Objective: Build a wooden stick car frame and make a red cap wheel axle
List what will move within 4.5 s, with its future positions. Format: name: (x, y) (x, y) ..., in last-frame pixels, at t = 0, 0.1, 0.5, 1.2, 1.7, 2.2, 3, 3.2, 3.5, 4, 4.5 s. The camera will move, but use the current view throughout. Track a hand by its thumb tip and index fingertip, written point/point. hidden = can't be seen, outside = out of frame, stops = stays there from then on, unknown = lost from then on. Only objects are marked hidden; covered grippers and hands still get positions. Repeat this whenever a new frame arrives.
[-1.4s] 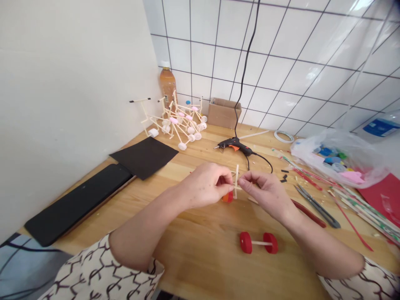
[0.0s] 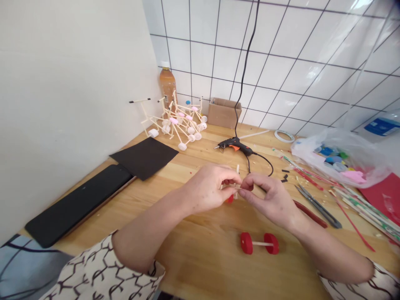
wooden stick car frame with orange and red cap wheel: (234, 187) (234, 187) (234, 188) (233, 186) (232, 186) (224, 185) stops
left hand: (235, 188)/(243, 190) (235, 188)/(243, 190) (235, 188)/(242, 190) (225, 201)/(224, 192) (224, 195)/(221, 195) (221, 188)/(218, 188) (218, 182)/(217, 183) (218, 180)/(217, 181) (217, 177)/(217, 179) (214, 172)/(214, 175) (209, 161)/(206, 167)
right hand: (240, 189)/(246, 197) (240, 189)/(246, 197) (239, 188)/(246, 197) (243, 195)/(242, 198) (249, 198)/(247, 201) (247, 198)/(245, 202) (243, 199)/(241, 204) (243, 200)/(241, 204) (242, 199)/(241, 204) (241, 200)/(240, 205) (245, 196)/(244, 202)

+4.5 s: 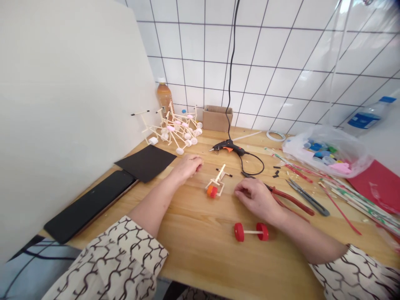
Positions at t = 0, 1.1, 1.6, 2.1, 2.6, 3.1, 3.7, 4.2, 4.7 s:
wooden stick car frame with orange and red cap wheel: (216, 182) (216, 182) (216, 182) (216, 182) (216, 182) (221, 177) (224, 177) stops
left hand: (203, 161)/(200, 167) (199, 163)/(202, 161) (218, 177)/(216, 177) (219, 183)/(213, 185) (220, 178)/(213, 183) (220, 172)/(216, 175) stops
right hand: (237, 192)/(237, 197) (240, 186)/(240, 191) (239, 189)/(238, 193) (237, 190)/(236, 195) (236, 191)/(236, 196) (236, 185)/(236, 191) stops

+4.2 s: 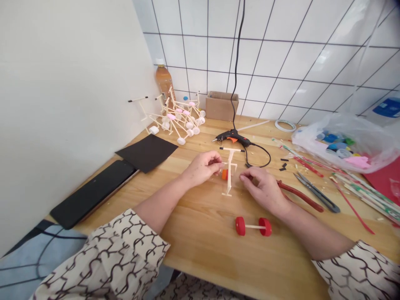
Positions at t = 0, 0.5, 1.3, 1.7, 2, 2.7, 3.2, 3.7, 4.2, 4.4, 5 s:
wooden stick car frame with orange and red cap wheel: (229, 171) (230, 171) (229, 171) (230, 175) (233, 182) (238, 176) (249, 163) stops
left hand: (225, 165)/(221, 166) (225, 166)/(221, 166) (226, 166)/(223, 167) (230, 170)/(226, 171) (235, 178)/(231, 178) (229, 163)/(230, 167) (231, 164)/(228, 162) (229, 165)/(225, 166) (226, 164)/(224, 167) (226, 165)/(224, 167) (228, 161)/(228, 164)
right hand: (241, 176)/(241, 182) (241, 177)/(241, 183) (241, 176)/(245, 166) (241, 181)/(243, 164) (239, 179)/(237, 175) (246, 170)/(245, 173) (259, 160)/(259, 164) (255, 161)/(256, 165) (254, 162)/(254, 166) (253, 162)/(254, 166) (254, 160)/(254, 162)

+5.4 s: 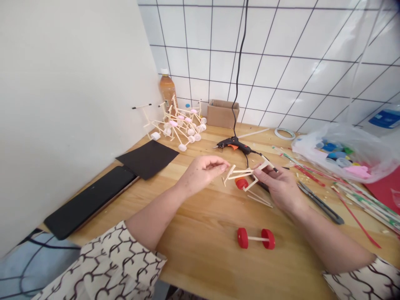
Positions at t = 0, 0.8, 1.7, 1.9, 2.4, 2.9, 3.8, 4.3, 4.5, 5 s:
wooden stick car frame with orange and red cap wheel: (246, 174) (235, 175) (234, 177) (234, 177) (239, 171) (250, 163) (248, 164) (244, 163) (241, 156) (243, 153)
left hand: (229, 167)/(231, 167) (236, 184)/(239, 178) (236, 185)/(238, 179) (237, 186)/(237, 179) (229, 171)/(230, 168) (229, 165)/(231, 168) (229, 171)/(228, 174) (225, 170)/(224, 173) (224, 166)/(222, 169) (225, 164)/(223, 167)
right hand: (254, 170)/(254, 170) (235, 169)/(235, 168) (235, 171)/(233, 175) (234, 170)/(233, 176) (242, 163)/(243, 166) (258, 153)/(258, 159) (253, 157)/(256, 162) (250, 159)/(252, 161) (253, 163)/(259, 162) (255, 169)/(256, 167)

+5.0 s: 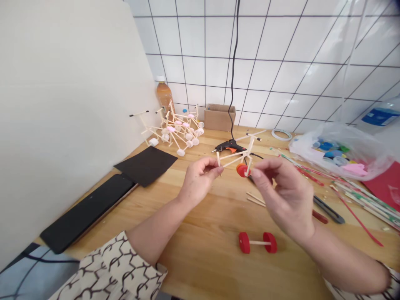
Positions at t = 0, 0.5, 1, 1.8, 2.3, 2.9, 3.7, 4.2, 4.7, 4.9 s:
wooden stick car frame with orange and red cap wheel: (241, 156) (240, 166) (236, 178) (237, 182) (238, 182) (239, 183) (240, 183) (240, 183) (236, 184) (236, 183)
left hand: (224, 168)/(221, 171) (233, 185)/(230, 185) (223, 182)/(225, 177) (227, 178)/(230, 177) (226, 177)/(230, 178) (229, 178)/(231, 178) (230, 180)/(231, 176) (228, 181)/(229, 183) stops
right hand: (252, 172)/(254, 170) (242, 168)/(242, 164) (236, 176)/(235, 173) (236, 179)/(237, 177) (237, 179)/(238, 177) (236, 181)/(238, 180) (235, 182)/(237, 179) (238, 179)/(236, 182) (239, 181)/(236, 177) (239, 180)/(237, 177)

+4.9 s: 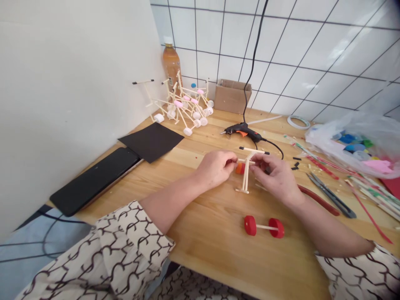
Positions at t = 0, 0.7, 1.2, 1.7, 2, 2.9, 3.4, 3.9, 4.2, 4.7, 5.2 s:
wooden stick car frame with orange and red cap wheel: (246, 168) (243, 162) (245, 162) (245, 161) (249, 164) (252, 164) (248, 160) (250, 159) stops
red-handled pliers: (296, 187) (296, 187) (296, 187) (296, 187) (296, 187) (296, 187) (296, 187) (296, 187) (292, 185) (292, 183) (275, 175)
left hand: (235, 164)/(237, 168) (233, 158)/(235, 162) (236, 158)/(240, 160) (236, 156)/(244, 155) (233, 157)/(241, 152) (247, 186)/(244, 165) (238, 169)/(240, 168) (234, 165)/(236, 168) (234, 163)/(234, 167) stops
right hand: (250, 165)/(248, 162) (251, 161)/(246, 161) (254, 164)/(249, 164) (253, 165)/(249, 164) (261, 169)/(258, 166) (260, 159)/(258, 162) (252, 153)/(254, 157) (289, 189)/(287, 179) (297, 200)/(291, 184) (305, 194)/(290, 179) (289, 183)/(272, 172)

